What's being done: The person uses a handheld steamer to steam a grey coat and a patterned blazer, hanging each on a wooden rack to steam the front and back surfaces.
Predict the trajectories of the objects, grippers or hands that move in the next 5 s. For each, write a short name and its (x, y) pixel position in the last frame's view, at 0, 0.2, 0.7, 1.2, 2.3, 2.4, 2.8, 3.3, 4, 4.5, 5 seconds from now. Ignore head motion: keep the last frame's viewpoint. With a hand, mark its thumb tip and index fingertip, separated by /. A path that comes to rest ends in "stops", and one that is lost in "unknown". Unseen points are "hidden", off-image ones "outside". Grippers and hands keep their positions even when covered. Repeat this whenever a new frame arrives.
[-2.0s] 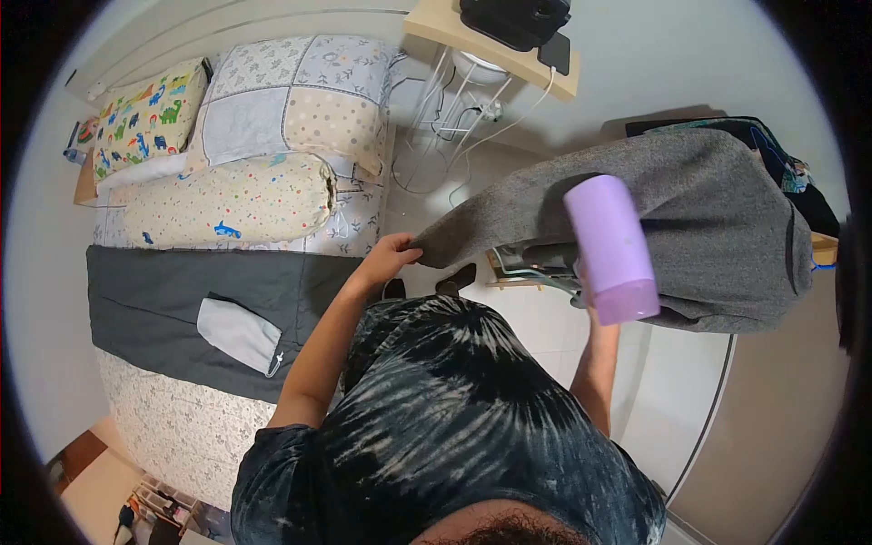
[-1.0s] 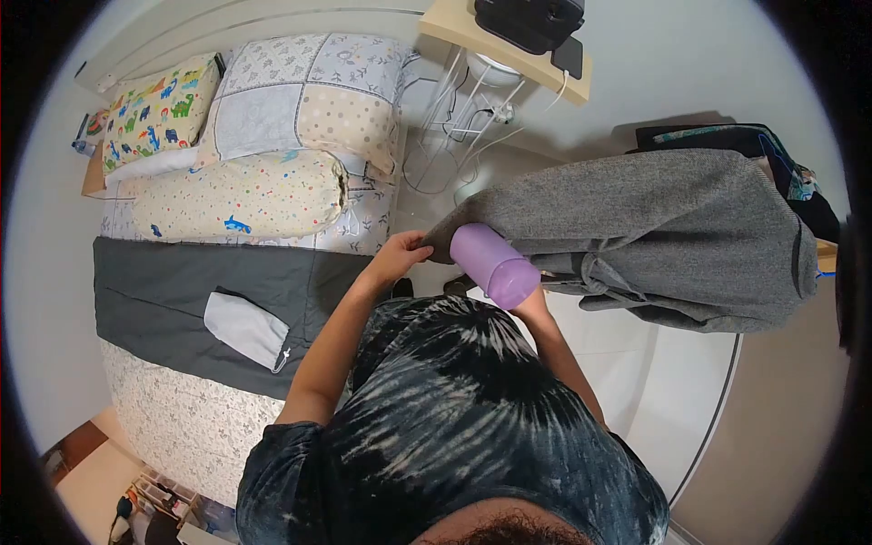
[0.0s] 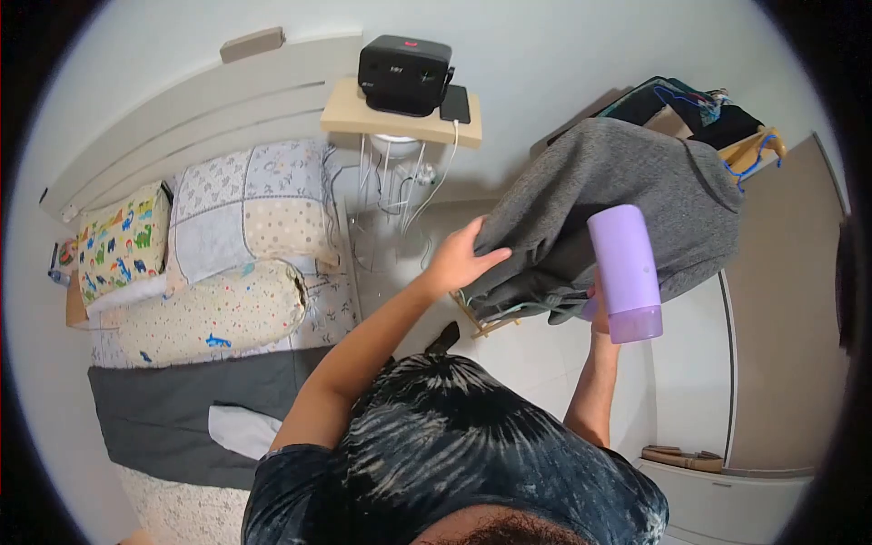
purple handheld steamer: (625, 272) (627, 286) (612, 270) (650, 253) (627, 244) (641, 243) (682, 263) (609, 250) (668, 249) (689, 253) (692, 260)
grey coat on a blue hanger: (599, 204) (611, 204) (620, 206) (611, 216) (644, 219) (619, 221) (624, 226) (635, 222) (618, 216) (616, 222) (617, 223)
left hand: (505, 251)/(492, 222) (491, 217)/(485, 209) (529, 202)/(517, 185) (509, 191)/(501, 180) (511, 197)/(501, 192) (508, 196)/(499, 191) (509, 193)/(504, 186) (507, 189)/(503, 185) (501, 195)/(495, 194) stops
right hand: (598, 272)/(604, 266) (604, 284)/(602, 281) (605, 274)/(606, 274) (630, 261)/(634, 254) (619, 266)/(636, 242) (625, 265)/(642, 247) (660, 268)/(668, 269) (595, 274)/(618, 245) (649, 267)/(665, 253) (670, 268)/(685, 257) (673, 270)/(685, 261)

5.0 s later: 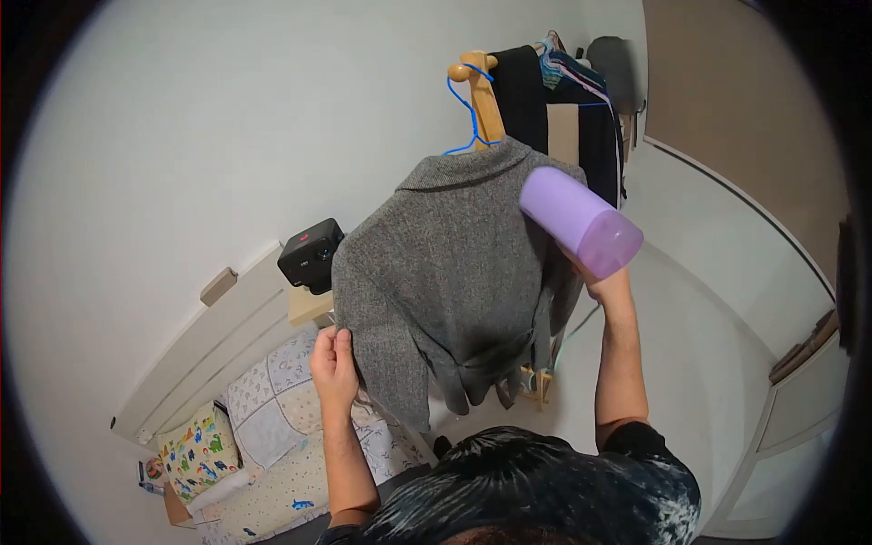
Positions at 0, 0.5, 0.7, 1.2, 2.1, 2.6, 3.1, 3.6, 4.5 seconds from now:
purple handheld steamer: (580, 222) (583, 232) (596, 246) (568, 211) (546, 290) (519, 265) (504, 342) (513, 292) (499, 297)
grey coat on a blue hanger: (461, 272) (458, 268) (459, 270) (456, 274) (459, 276) (448, 279) (458, 279) (450, 279) (442, 278)
right hand: (568, 250)/(577, 230) (570, 255)/(577, 239) (577, 264)/(586, 254) (564, 240)/(567, 219) (540, 312)/(550, 291) (518, 285)/(524, 265) (497, 356)/(499, 334) (503, 305)/(505, 283) (495, 312)/(497, 292)

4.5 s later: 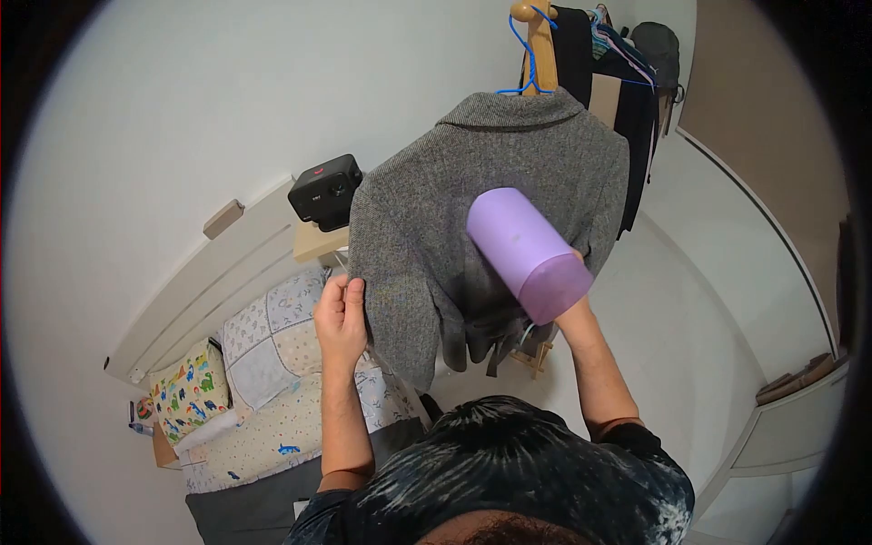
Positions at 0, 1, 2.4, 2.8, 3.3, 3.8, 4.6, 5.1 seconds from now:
purple handheld steamer: (529, 253) (523, 240) (642, 282) (635, 328) (637, 338) (592, 342) (571, 373) (603, 341)
grey coat on a blue hanger: (470, 225) (480, 232) (553, 230) (525, 188) (530, 186) (527, 193) (535, 194) (528, 188)
left hand: (356, 281)/(361, 282) (356, 272)/(361, 269) (504, 183)/(505, 168) (673, 190)/(672, 171) (638, 232)/(644, 235) (618, 253)/(619, 259) (624, 266)/(622, 274) (647, 245)/(652, 244)
right hand: (522, 269)/(527, 249) (527, 266)/(532, 241) (622, 297)/(626, 294) (618, 341)/(623, 339) (627, 362)/(635, 348) (582, 361)/(593, 340) (563, 383)/(571, 371) (594, 364)/(602, 347)

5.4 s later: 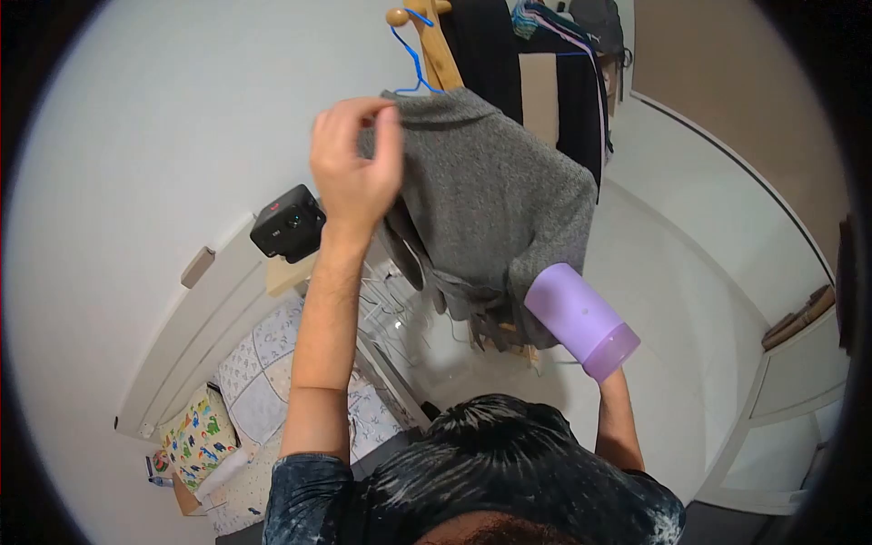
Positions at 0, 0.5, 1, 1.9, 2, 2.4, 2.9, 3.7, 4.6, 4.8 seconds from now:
purple handheld steamer: (582, 320) (590, 246) (506, 204) (521, 241) (521, 268) (523, 314) (500, 306) (493, 289) (526, 264) (539, 288)
grey coat on a blue hanger: (477, 211) (464, 206) (431, 224) (436, 218) (435, 222) (436, 220) stops
left hand: (397, 115)/(391, 107) (345, 160)/(341, 157) (342, 178)/(331, 178) (320, 197)/(315, 194) (320, 197)/(315, 195) (318, 197)/(313, 197) (373, 224)/(301, 200) (358, 230)/(299, 193) (328, 217)/(308, 204) (330, 180)/(308, 166)
right hand: (571, 337)/(577, 315) (578, 278)/(579, 262) (503, 235)/(507, 211) (511, 266)/(524, 242) (511, 292)/(524, 270) (518, 329)/(521, 315) (489, 313)/(489, 296) (487, 304)/(488, 287) (522, 289)/(521, 272) (534, 312)/(535, 297)

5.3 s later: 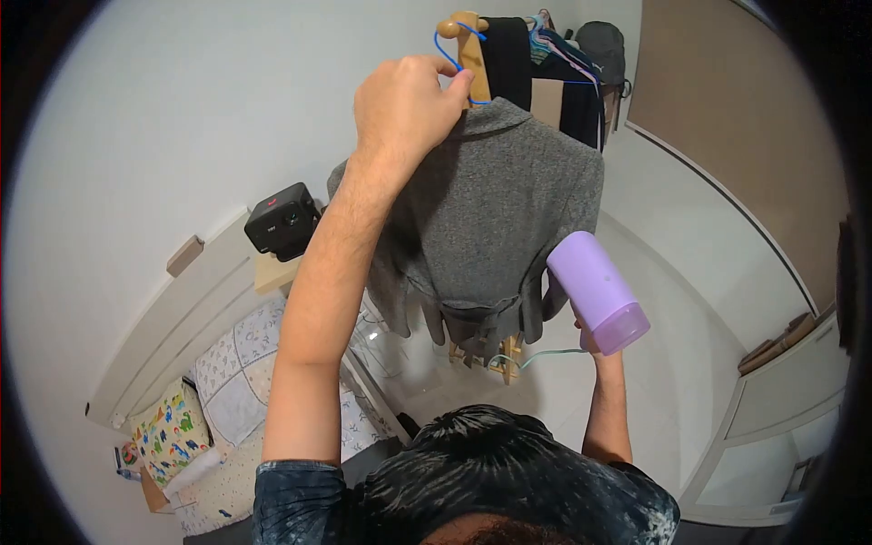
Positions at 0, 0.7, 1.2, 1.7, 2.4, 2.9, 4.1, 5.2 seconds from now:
purple handheld steamer: (597, 292) (639, 317) (526, 322) (451, 262) (395, 278) (459, 330) (470, 328) (498, 286)
grey coat on a blue hanger: (477, 225) (449, 214) (389, 285) (363, 310) (346, 318) (355, 291) (334, 359) (329, 423)
left hand: (468, 73)/(447, 72) (356, 51)/(358, 61) (317, 97)/(319, 114) (286, 101)/(291, 124) (294, 98)/(297, 132) (293, 116)/(297, 137) (187, 329)/(216, 360) (186, 475)/(222, 494)
right hand: (573, 310)/(578, 302) (613, 329)/(623, 309) (521, 341)/(528, 313) (449, 287)/(449, 248) (406, 309)/(402, 275) (455, 334)/(445, 317) (468, 351)/(463, 330) (511, 292)/(508, 285)

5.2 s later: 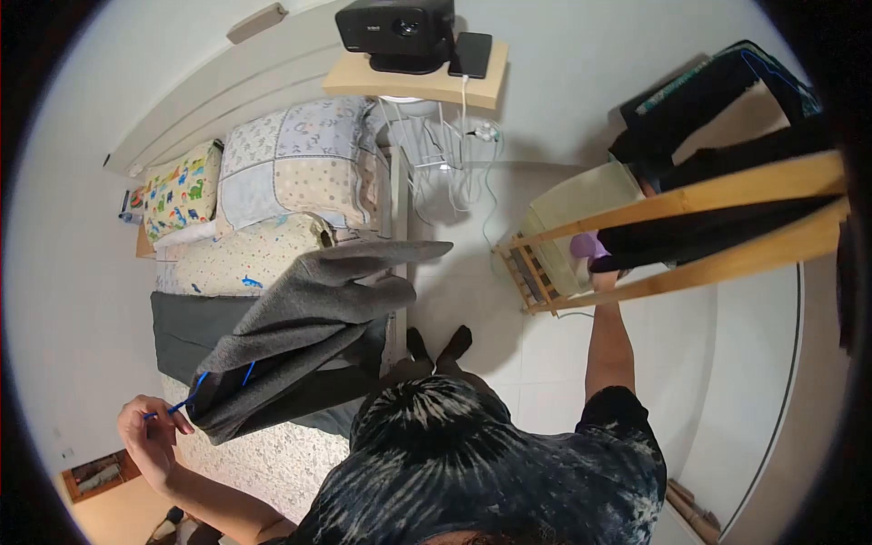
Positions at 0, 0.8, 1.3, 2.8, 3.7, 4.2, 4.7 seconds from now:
purple handheld steamer: (590, 248) (598, 232) (598, 232) (598, 232) (598, 232) (598, 232) hidden
grey coat on a blue hanger: (307, 334) outside outside hidden hidden (813, 156) (805, 150)
left hand: (125, 411)/(160, 417) outside outside unknown
right hand: (594, 262)/(598, 253) (573, 389)/(588, 378) outside unknown

